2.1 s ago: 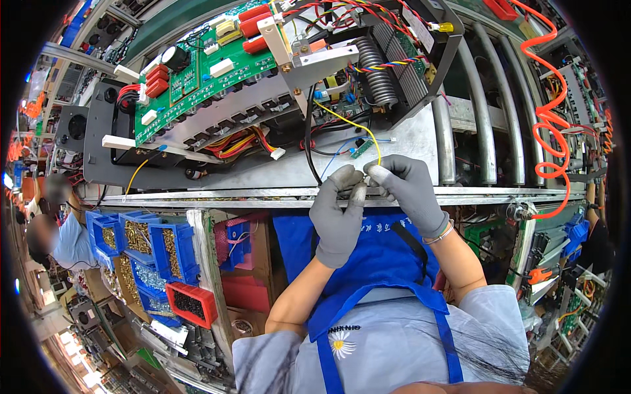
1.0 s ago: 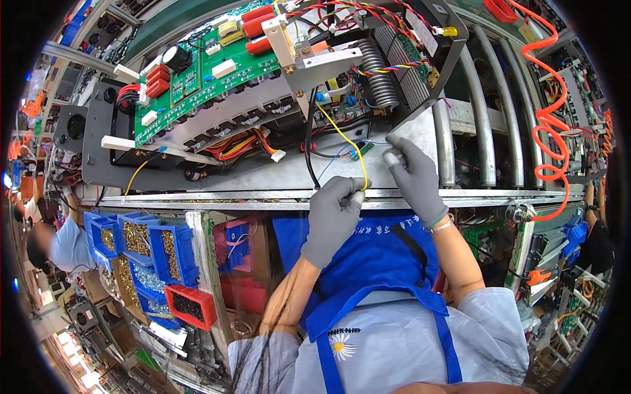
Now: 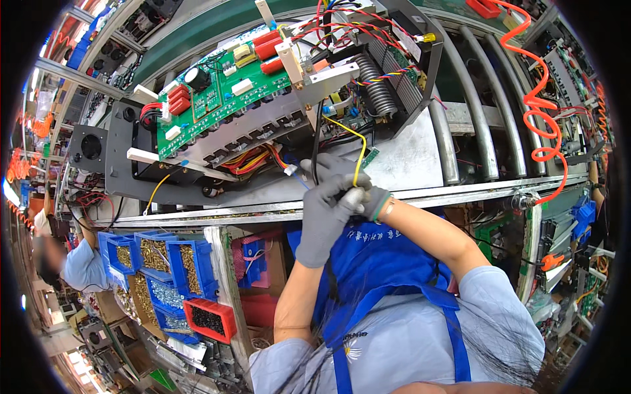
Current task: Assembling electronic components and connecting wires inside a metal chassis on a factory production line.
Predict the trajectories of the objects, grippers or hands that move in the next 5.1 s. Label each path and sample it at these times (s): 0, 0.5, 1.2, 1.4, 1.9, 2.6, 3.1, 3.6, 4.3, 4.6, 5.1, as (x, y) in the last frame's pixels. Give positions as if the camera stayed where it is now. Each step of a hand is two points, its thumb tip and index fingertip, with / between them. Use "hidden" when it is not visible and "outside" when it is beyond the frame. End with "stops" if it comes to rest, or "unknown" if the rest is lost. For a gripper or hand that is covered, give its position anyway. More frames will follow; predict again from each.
yellow wire: (362, 138) (356, 138) (359, 98) (362, 98) (360, 133) (356, 126) (354, 125) (356, 123) (351, 113) stops
small green circuit board: (370, 159) (370, 158) (374, 156) (371, 152) (365, 154) (364, 154) (364, 154) (367, 154) (359, 144) (356, 141) (350, 139)
left hand: (360, 191)/(363, 182) (355, 183)/(357, 174) (359, 133)/(358, 124) (363, 132)/(361, 121) (355, 174)/(357, 166) (363, 167)/(364, 158) (360, 165)/(362, 156) (378, 163)/(361, 133) (365, 148)/(361, 127) (363, 148)/(360, 127) (364, 148)/(361, 134)
right hand: (317, 187)/(308, 167) (370, 151)/(386, 148) (376, 141)/(372, 145) (379, 139)/(370, 143) (369, 146)/(370, 148) (368, 153)/(369, 151) (369, 152)/(370, 150) (375, 149)/(376, 153) (364, 130)/(370, 127) (364, 115)/(368, 110) (360, 132)/(368, 133)

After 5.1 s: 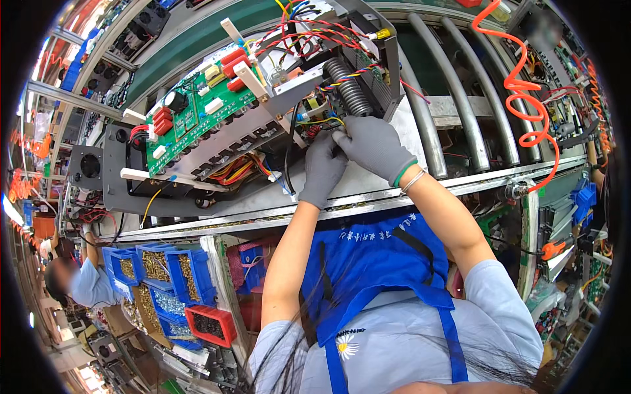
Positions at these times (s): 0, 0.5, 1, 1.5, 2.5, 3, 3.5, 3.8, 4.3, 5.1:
yellow wire: (332, 119) (331, 123) (321, 119) (334, 114) (327, 108) (325, 107) (321, 109) (325, 108) (324, 109) (330, 114)
pneumatic screwdriver with orange coiled hose: (518, 190) (518, 190) (518, 190) (510, 195) (414, 209) (425, 206) (418, 210) (415, 203) (418, 210) (409, 213)
left hand: (348, 151)/(344, 138) (350, 144)/(346, 129) (338, 146)/(327, 132) (348, 144)/(336, 126) (343, 141)/(332, 122) (341, 140)/(328, 124) (337, 140)/(325, 125) (340, 137)/(328, 121) (339, 140)/(327, 125) (340, 142)/(333, 129)
right hand: (341, 136)/(350, 135) (344, 125)/(341, 125) (492, 205)/(480, 198) (515, 188)/(510, 184) (400, 227)/(385, 206) (401, 223)/(384, 207) (386, 229)/(378, 203) (383, 233)/(384, 195) (399, 217)/(381, 216) (386, 225)/(375, 208)

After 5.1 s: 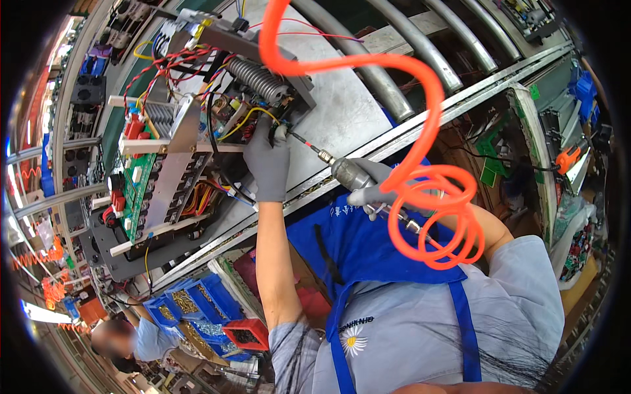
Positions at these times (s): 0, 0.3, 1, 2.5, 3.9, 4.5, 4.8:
yellow wire: (254, 109) (254, 109) (257, 115) (249, 134) (232, 146) stops
pneumatic screwdriver with orange coiled hose: (362, 184) (350, 187) (344, 188) (343, 185) (507, 178) (511, 96) (515, 98)
black cable: (218, 165) (218, 165) (218, 165) (218, 165) (218, 165) (218, 165) (253, 159)
left hand: (283, 127)/(272, 117) (285, 127)/(271, 114) (284, 127)/(271, 118) (275, 134)/(270, 121) (281, 173)/(253, 160) (302, 150)/(288, 124) (267, 179)/(259, 166)
right hand: (357, 196)/(346, 177) (341, 210)/(337, 156) (337, 208)/(330, 163) (342, 207)/(335, 162) (527, 149)/(523, 157) (509, 86)/(503, 89) (488, 130)/(472, 130)

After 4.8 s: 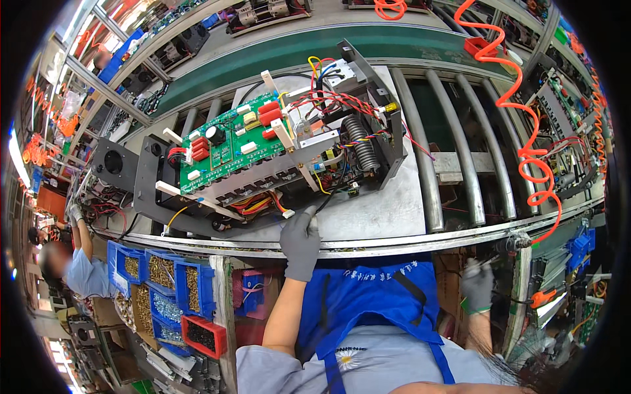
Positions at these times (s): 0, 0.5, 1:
black cable: (324, 202) (328, 218) (328, 218)
left hand: (314, 222)/(314, 209) (277, 231)/(261, 219) (167, 206)/(128, 207)
right hand: (487, 261)/(475, 257) (409, 119)/(410, 63) (337, 91)/(324, 83)

